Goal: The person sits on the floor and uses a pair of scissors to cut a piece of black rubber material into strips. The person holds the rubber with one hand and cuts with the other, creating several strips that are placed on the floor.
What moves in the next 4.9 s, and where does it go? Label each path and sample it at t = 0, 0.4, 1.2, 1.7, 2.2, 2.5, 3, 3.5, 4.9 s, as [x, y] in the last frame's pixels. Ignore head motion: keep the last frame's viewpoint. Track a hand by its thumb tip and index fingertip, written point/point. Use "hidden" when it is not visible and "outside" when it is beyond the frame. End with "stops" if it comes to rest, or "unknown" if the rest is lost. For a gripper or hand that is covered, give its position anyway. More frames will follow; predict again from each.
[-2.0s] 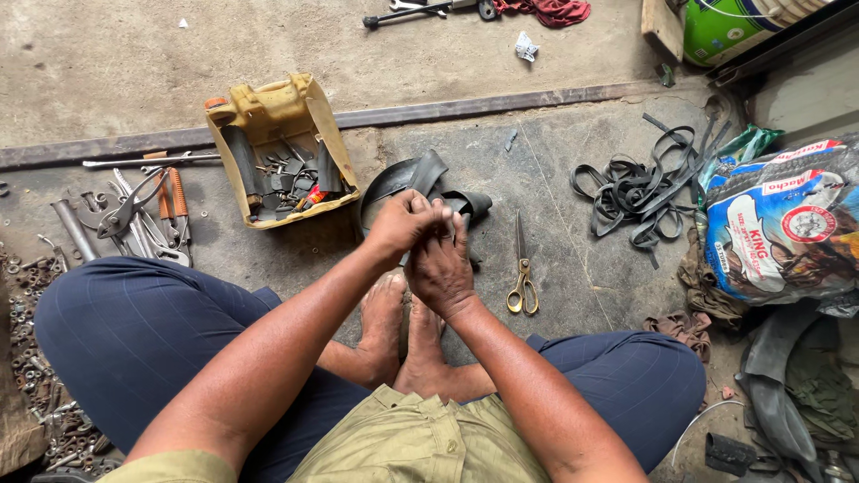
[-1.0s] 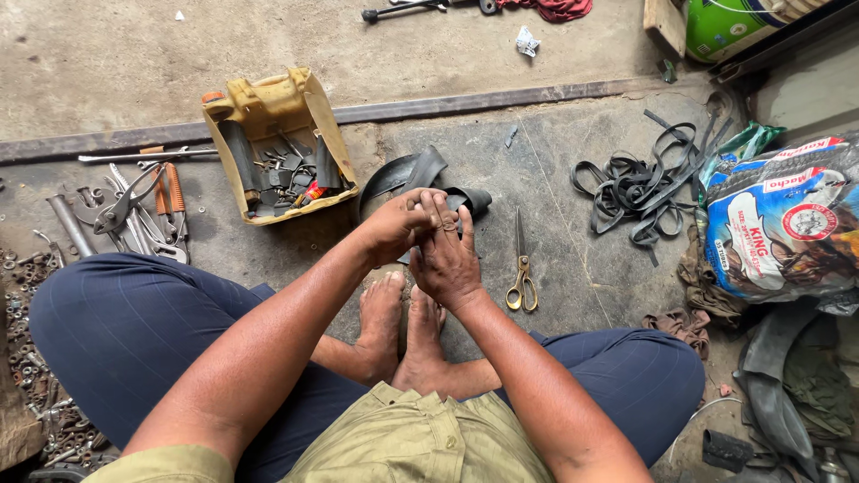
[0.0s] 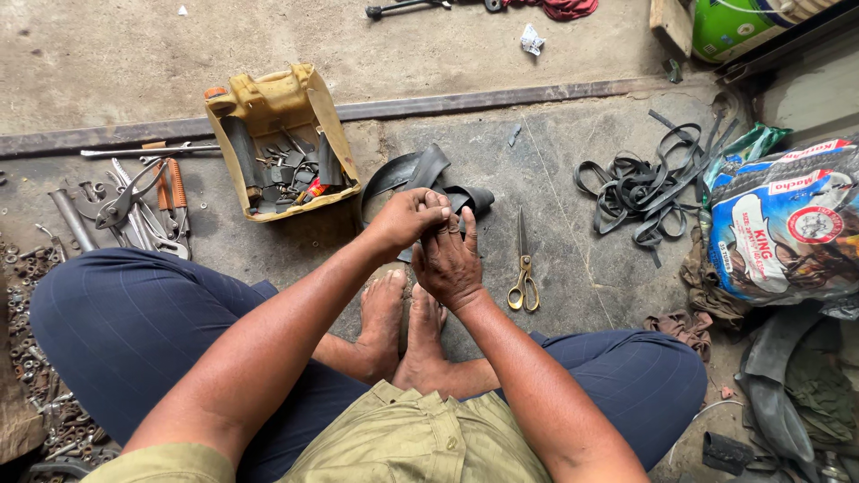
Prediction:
brass-handled scissors: [523, 263] [523, 263] [523, 263] [534, 253] [534, 251] [577, 348] [597, 327] [601, 308] outside
wide black rubber tube piece: [424, 178] [424, 178] [424, 178] [424, 178] [424, 178] [424, 178] [504, 295] [500, 294] [446, 109]
left hand: [447, 211]/[447, 209] [430, 218]/[451, 197] [432, 213]/[444, 195] [412, 223]/[403, 222] [403, 237]/[392, 239] [456, 289]/[455, 272] [473, 277]/[464, 260] [539, 233]/[535, 234] outside
right hand: [418, 244]/[426, 203] [423, 244]/[426, 206] [443, 233]/[433, 211] [532, 274]/[545, 264] [534, 279]/[545, 269] [541, 309]/[543, 309] [561, 285]/[564, 286] [584, 264]/[585, 267] outside

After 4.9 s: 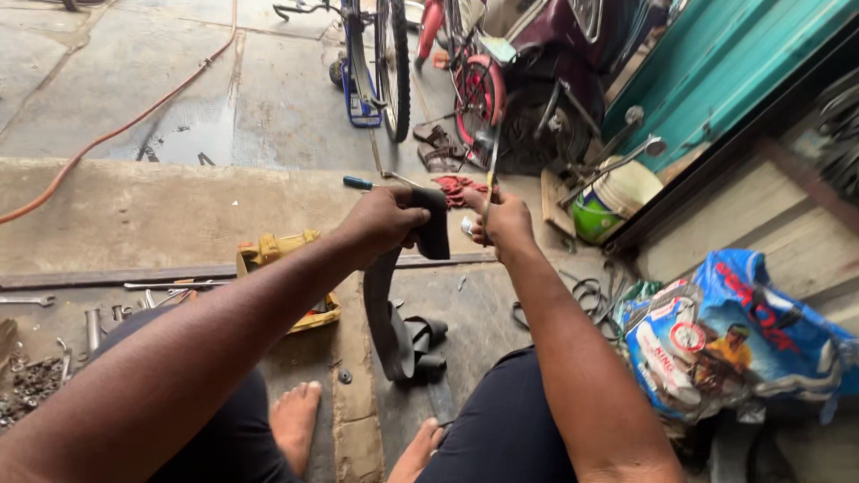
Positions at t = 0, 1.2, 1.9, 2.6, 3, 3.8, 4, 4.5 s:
brass-handled scissors: [491, 174] [478, 200] [483, 216] [438, 256] [397, 285] stops
wide black rubber tube piece: [387, 288] [395, 212] [400, 210] [381, 248] [358, 241] [339, 241] [336, 244] [335, 247]
left hand: [428, 216]/[433, 213] [394, 262]/[396, 267] [395, 254]/[398, 261] [385, 220]/[388, 210] [375, 217]/[379, 200] [382, 241]/[389, 228] stops
right hand: [466, 192]/[473, 202] [466, 222]/[468, 230] [469, 241]/[473, 243] [417, 287]/[429, 278] [387, 318]/[392, 310] [377, 321]/[390, 315] stops

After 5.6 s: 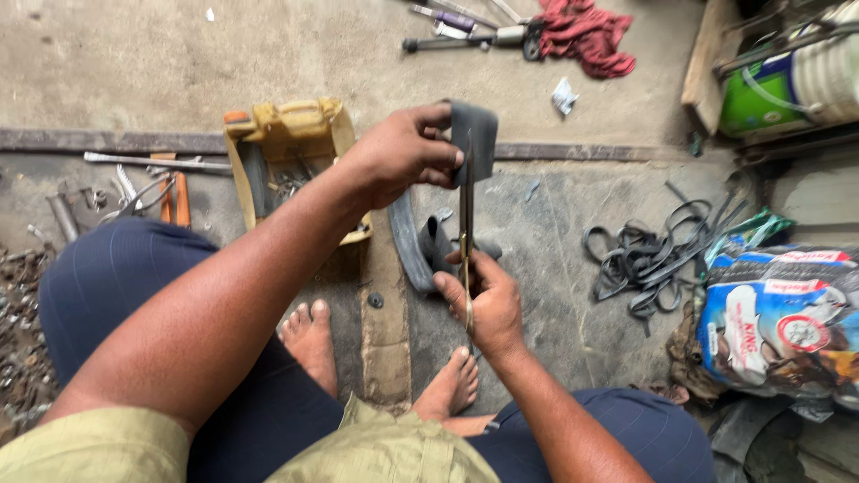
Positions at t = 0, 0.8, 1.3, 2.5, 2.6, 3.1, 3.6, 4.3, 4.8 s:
left hand: [454, 157]/[463, 126] [459, 167]/[470, 137] [455, 170]/[465, 137] [453, 175]/[465, 149] [452, 170]/[465, 146] [458, 181]/[471, 155] [456, 174]/[470, 151] [455, 171]/[470, 153] [456, 169]/[468, 159]

